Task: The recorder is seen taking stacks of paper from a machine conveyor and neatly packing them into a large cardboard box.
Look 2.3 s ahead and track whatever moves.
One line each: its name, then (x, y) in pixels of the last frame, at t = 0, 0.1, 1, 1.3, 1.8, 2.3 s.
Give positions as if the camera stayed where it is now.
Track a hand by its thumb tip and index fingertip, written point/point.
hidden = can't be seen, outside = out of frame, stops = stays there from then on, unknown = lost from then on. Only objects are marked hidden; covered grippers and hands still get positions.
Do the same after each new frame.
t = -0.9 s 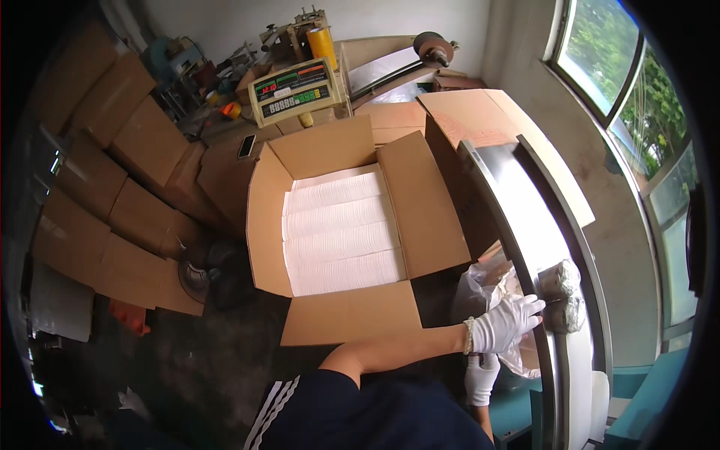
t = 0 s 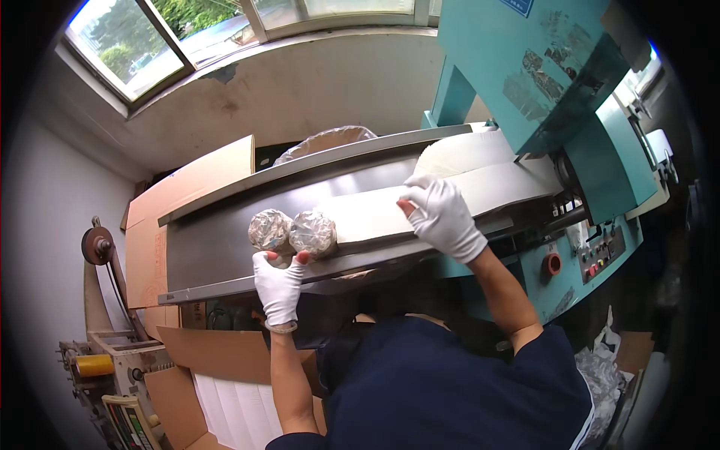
large open cardboard box of paper: (231, 399) (231, 399) (231, 399) (231, 399) (231, 399) (249, 408)
foil-wrapped round weight: (270, 231) (266, 233) (308, 235) stops
left hand: (309, 251)/(273, 259) (272, 237)/(238, 238) (406, 273)/(403, 261) (344, 410)/(348, 403) outside outside
right hand: (404, 206)/(409, 200) (432, 189)/(441, 181) (429, 205)/(424, 195) (355, 358)/(348, 354) (282, 331)/(281, 317) (238, 356)/(243, 335)

